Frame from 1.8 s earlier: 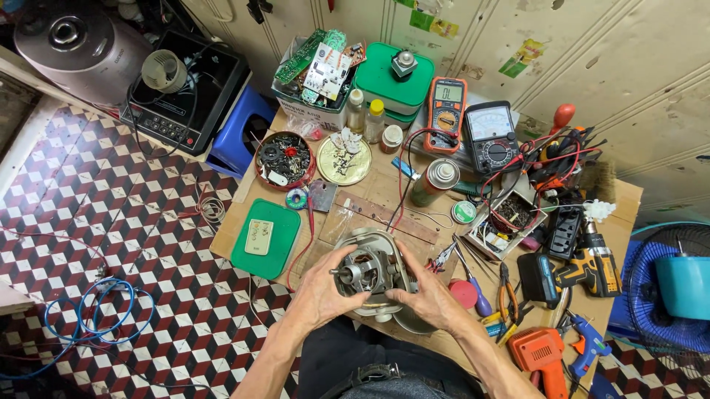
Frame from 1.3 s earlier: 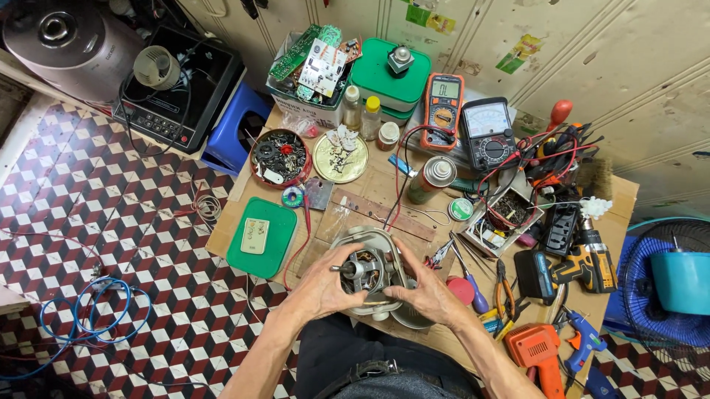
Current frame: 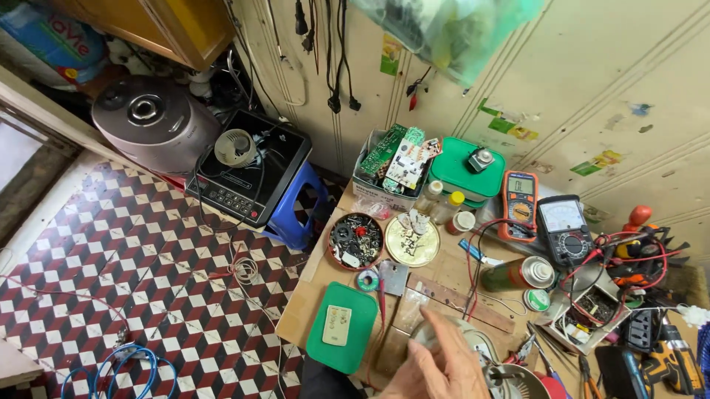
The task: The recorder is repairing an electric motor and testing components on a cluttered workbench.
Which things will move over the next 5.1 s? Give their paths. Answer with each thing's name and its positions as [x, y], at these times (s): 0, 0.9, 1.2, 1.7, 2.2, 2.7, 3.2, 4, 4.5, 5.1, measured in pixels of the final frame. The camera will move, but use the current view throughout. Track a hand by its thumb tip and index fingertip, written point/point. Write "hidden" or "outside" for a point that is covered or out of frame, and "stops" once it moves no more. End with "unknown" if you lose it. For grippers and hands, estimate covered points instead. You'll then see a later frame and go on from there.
long yellow circuit board with green back: [383, 151] [394, 163] [416, 149] [429, 158] stops
left hand: [424, 377]/[426, 348] [380, 175]/[370, 169] [409, 189]/[407, 169] [379, 179]/[372, 163] [362, 184]/[362, 168] [371, 176]/[365, 169] [376, 165]/[368, 161] [325, 249]/[323, 242] [337, 269]/[338, 256] [336, 266]/[349, 249]
right hand: [413, 347]/[426, 311] [418, 194]/[425, 193] [407, 159]/[432, 170] [426, 169]/[436, 172] [421, 183]/[429, 176] [388, 279]/[393, 276] [376, 285]/[378, 282] [347, 260]/[352, 236] [385, 260]/[387, 250] [377, 282]/[377, 270]

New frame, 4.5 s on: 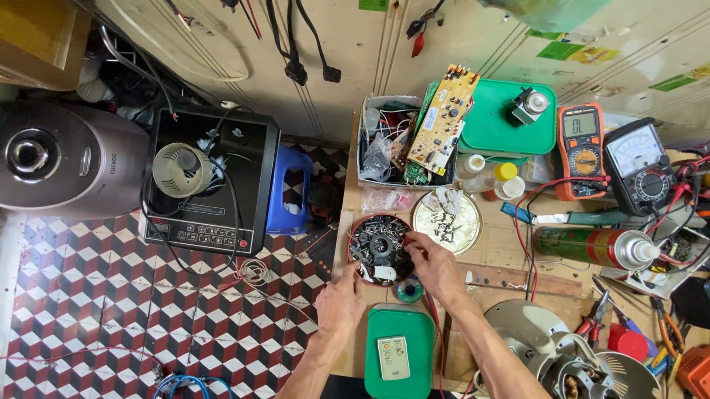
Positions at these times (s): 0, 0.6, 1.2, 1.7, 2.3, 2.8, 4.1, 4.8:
white divided box of screws and parts: [677, 255] [677, 255] [677, 255] [677, 255] [677, 255] [679, 274] outside outside
left hand: [359, 277]/[354, 259] [356, 272]/[363, 244] [359, 272]/[366, 272] [549, 305]/[539, 332] [626, 347]/[615, 337] outside/[699, 340] [689, 275]/[658, 280] [636, 258]/[632, 258]
right hand: [412, 249]/[409, 235] [409, 276]/[404, 261] [403, 296]/[398, 279] outside [631, 263]/[629, 264] [658, 282]/[660, 275] outside outside

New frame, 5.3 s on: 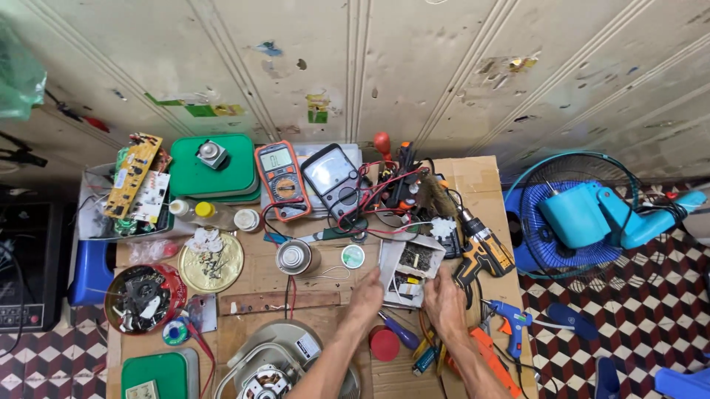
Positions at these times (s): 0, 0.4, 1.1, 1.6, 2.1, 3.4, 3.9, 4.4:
white divided box of screws and parts: [412, 272] [418, 271] [383, 307] hidden hidden hidden hidden hidden
left hand: [375, 276]/[374, 260] [392, 291]/[382, 269] [381, 313]/[379, 301] outside outside outside unknown

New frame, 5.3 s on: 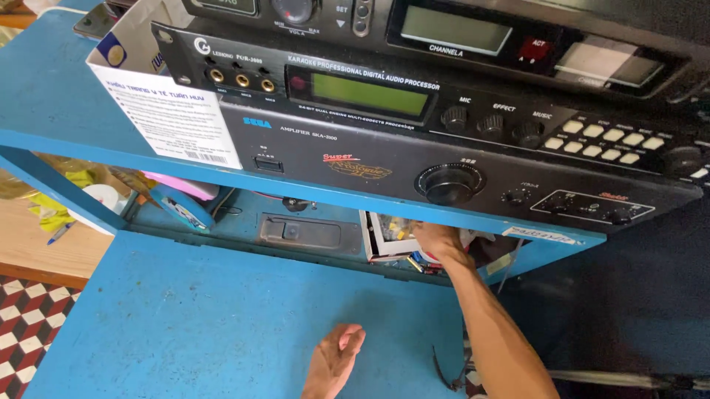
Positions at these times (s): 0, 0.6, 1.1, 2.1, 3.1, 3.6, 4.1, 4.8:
small shallow white cardboard box: [390, 236] [406, 279] [391, 335] [343, 348] [326, 330] [313, 328] [314, 361] hidden
white box of dark and copper components: hidden [376, 278] [376, 278] [405, 266] [373, 247] [353, 257] [231, 222] [231, 222]
left hand: [359, 333]/[358, 332] [354, 294]/[345, 288] [349, 311]/[356, 303] [351, 357]/[318, 327] [331, 345]/[298, 314] [320, 340]/[290, 308] [321, 372]/[286, 337] unknown
right hand: [415, 221]/[419, 214] [429, 271]/[433, 272] [422, 344]/[422, 337] [408, 295]/[417, 273] [356, 257]/[364, 261] [365, 263]/[378, 265] [335, 250]/[335, 256] [267, 153]/[266, 153]

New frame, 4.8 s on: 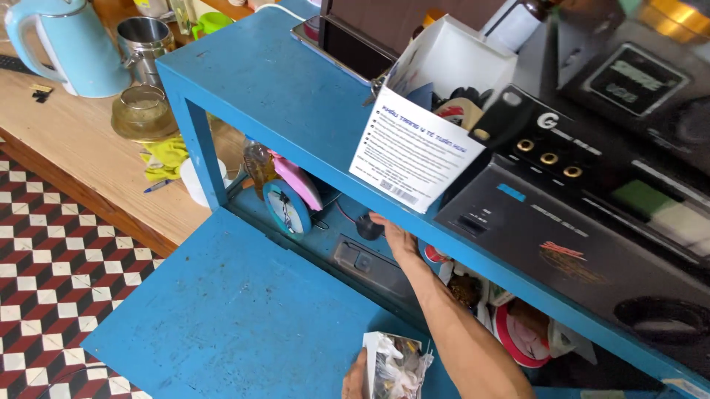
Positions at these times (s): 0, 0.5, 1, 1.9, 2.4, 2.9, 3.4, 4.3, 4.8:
small shallow white cardboard box: hidden hidden [397, 322] [385, 383] outside [417, 369] [436, 392] stops
clear plastic bag of components: [397, 367] [397, 367] [397, 367] [397, 367] [397, 367] [397, 367] [420, 370] [432, 378] [430, 370]
thin looped white wire: hidden hidden hidden hidden hidden hidden hidden [437, 370] outside
right hand: [390, 208]/[386, 206] [344, 176]/[348, 178] [433, 245]/[433, 236] [473, 294]/[472, 290] [420, 361]/[418, 350] [439, 371]/[437, 357] [424, 335]/[426, 333] [446, 355]/[433, 351] [499, 390]/[481, 384]

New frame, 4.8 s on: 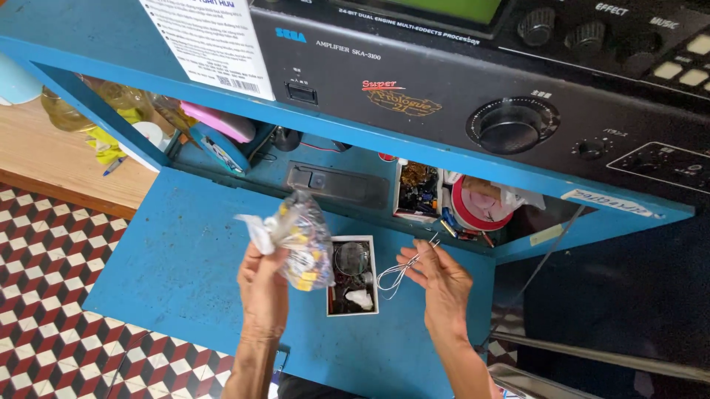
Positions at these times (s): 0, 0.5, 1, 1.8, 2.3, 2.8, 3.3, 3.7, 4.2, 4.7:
small shallow white cardboard box: [352, 276] [352, 276] [352, 276] [352, 276] [346, 318] [371, 290] [393, 277] [388, 266] [472, 189] [457, 184]
clear plastic bag of components: [300, 241] [288, 198] [328, 254] [326, 296] [345, 310] [391, 278] stops
thin looped white wire: [397, 273] [417, 255] [372, 269] hidden hidden hidden hidden hidden hidden hidden
small crumpled white scrap: hidden hidden hidden hidden [330, 297] [309, 245] hidden hidden hidden hidden
left hand: [282, 253]/[278, 234] [259, 232]/[254, 213] [307, 272]/[303, 258] [340, 316]/[324, 297] [358, 348]/[340, 307] [349, 299]/[324, 269] [349, 252]/[350, 244] [358, 277]/[349, 253] [432, 185]/[431, 162] [424, 169]/[424, 161]
right hand: [422, 246]/[412, 243] [431, 222]/[423, 219] [371, 269]/[373, 263] [358, 283]/[360, 278] [367, 330]/[384, 308] [394, 321]/[400, 303] [418, 308]/[403, 288] [399, 292]/[396, 269] [464, 199]/[457, 194] [459, 189]/[457, 178]

